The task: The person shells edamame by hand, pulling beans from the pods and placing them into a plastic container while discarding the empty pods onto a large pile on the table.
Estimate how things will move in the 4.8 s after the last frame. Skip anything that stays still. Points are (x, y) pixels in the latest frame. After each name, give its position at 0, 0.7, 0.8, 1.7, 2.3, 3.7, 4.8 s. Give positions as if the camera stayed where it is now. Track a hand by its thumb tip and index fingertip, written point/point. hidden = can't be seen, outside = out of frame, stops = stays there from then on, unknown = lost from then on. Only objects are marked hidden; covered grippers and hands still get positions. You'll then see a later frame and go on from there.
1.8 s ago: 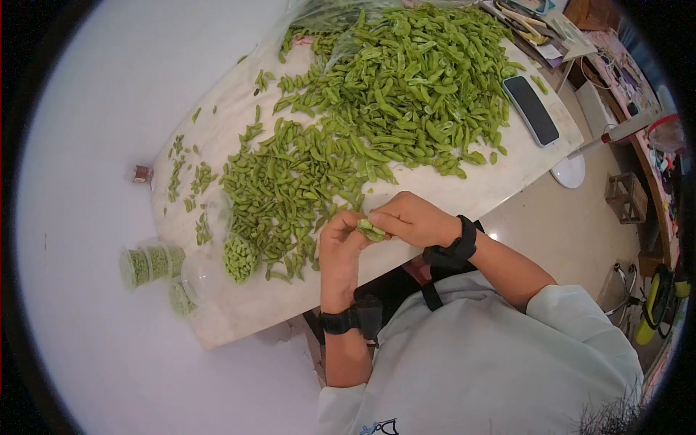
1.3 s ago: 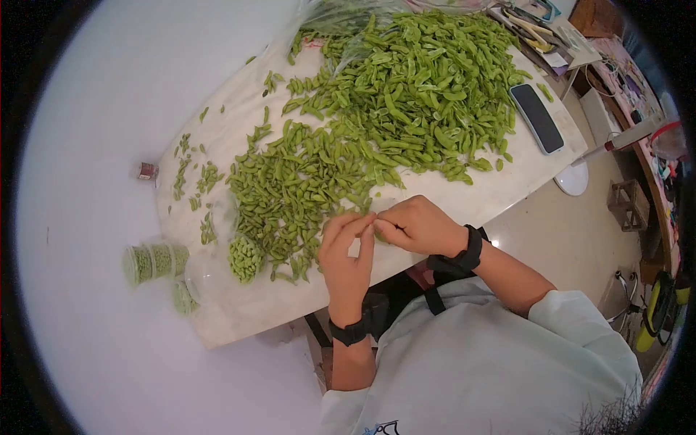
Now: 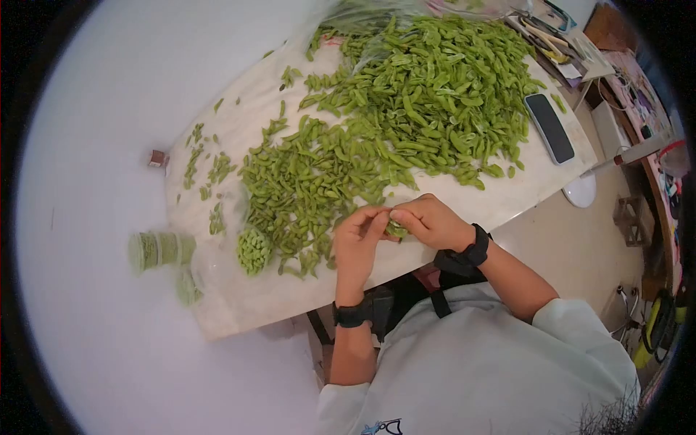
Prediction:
left hand: (385, 214)/(388, 210) (248, 241)/(254, 230) (272, 212)/(278, 203) (350, 213)/(343, 197) (380, 205)/(371, 194) (356, 236)/(360, 225) (376, 245)/(381, 229)
right hand: (395, 213)/(405, 222) (436, 148)/(417, 139) (427, 165)/(409, 162) (384, 195)/(382, 203) (380, 184)/(389, 185) (437, 122)/(441, 114) (406, 253)/(411, 236)

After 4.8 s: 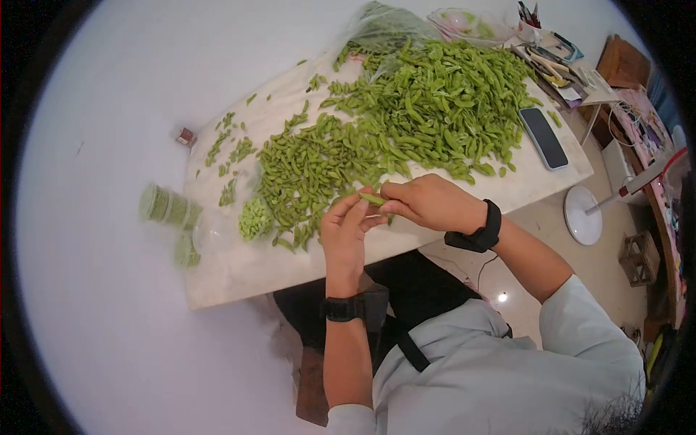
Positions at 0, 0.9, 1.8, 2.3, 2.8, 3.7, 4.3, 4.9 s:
green edamame pod: (372, 199) (376, 208) (379, 135) (364, 159) (346, 169) (370, 159) (370, 174) (373, 169)
left hand: (361, 201)/(368, 190) (366, 208)/(375, 199) (375, 136)/(375, 137) (358, 161)/(356, 153) (347, 178)/(342, 169) (359, 176)/(356, 167) (360, 183)/(359, 170) (359, 174)/(358, 162)
right hand: (388, 209)/(395, 199) (393, 217)/(394, 208) (396, 136)/(404, 152) (372, 156)/(384, 176) (348, 164)/(375, 176) (367, 151)/(396, 167) (364, 160)/(394, 174) (369, 155)/(396, 170)

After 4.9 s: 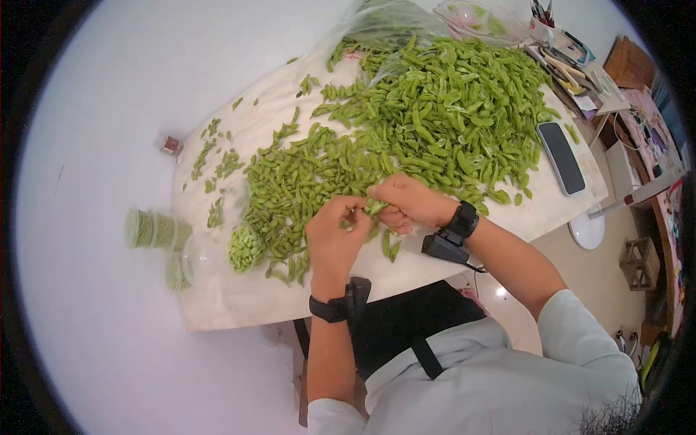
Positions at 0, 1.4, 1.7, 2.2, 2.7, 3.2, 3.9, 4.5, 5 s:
green edamame pod: (375, 207) (361, 193) (365, 174) (387, 173) (379, 178) (371, 173) (380, 157) (382, 160) (382, 169)
left hand: (359, 212)/(358, 199) (253, 225)/(250, 220) (374, 178)/(360, 159) (381, 178)/(376, 167) (377, 185)/(366, 177) (237, 235)/(234, 231) (396, 160)/(381, 143) (382, 175)/(382, 163) (384, 181)/(384, 169)
right hand: (371, 191)/(403, 208) (368, 181)/(391, 206) (375, 167)/(381, 192) (384, 155)/(385, 179) (377, 163)/(385, 185) (379, 162)/(387, 188) (393, 145)/(398, 177) (388, 149)/(388, 174) (386, 150)/(388, 170)

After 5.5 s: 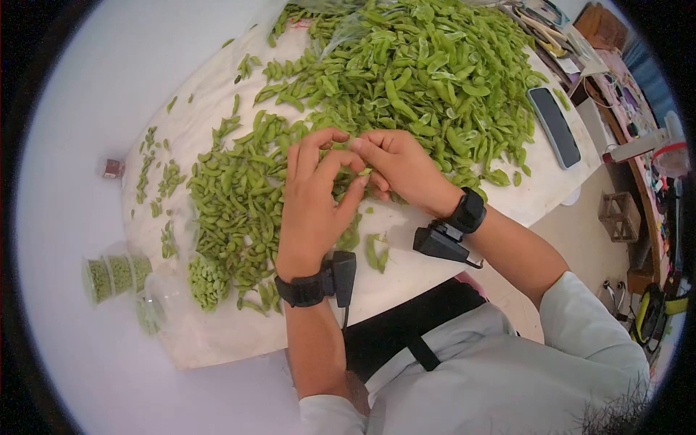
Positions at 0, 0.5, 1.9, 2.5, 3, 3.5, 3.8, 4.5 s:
green edamame pod: hidden hidden (303, 153) (329, 162) (335, 164) (342, 166) (344, 173) (358, 161)
left hand: (357, 179)/(352, 168) (163, 251)/(154, 248) (308, 172)/(305, 156) (336, 169)/(327, 156) (343, 170)/(328, 160) (338, 166)/(338, 157) (335, 166)/(340, 166) (342, 170)/(344, 163)
right hand: (357, 143)/(363, 169) (396, 102)/(375, 112) (363, 154)/(351, 167) (351, 151)/(358, 172) (354, 146)/(353, 169) (353, 158)/(366, 192) (352, 166)/(376, 200) (360, 150)/(361, 177)

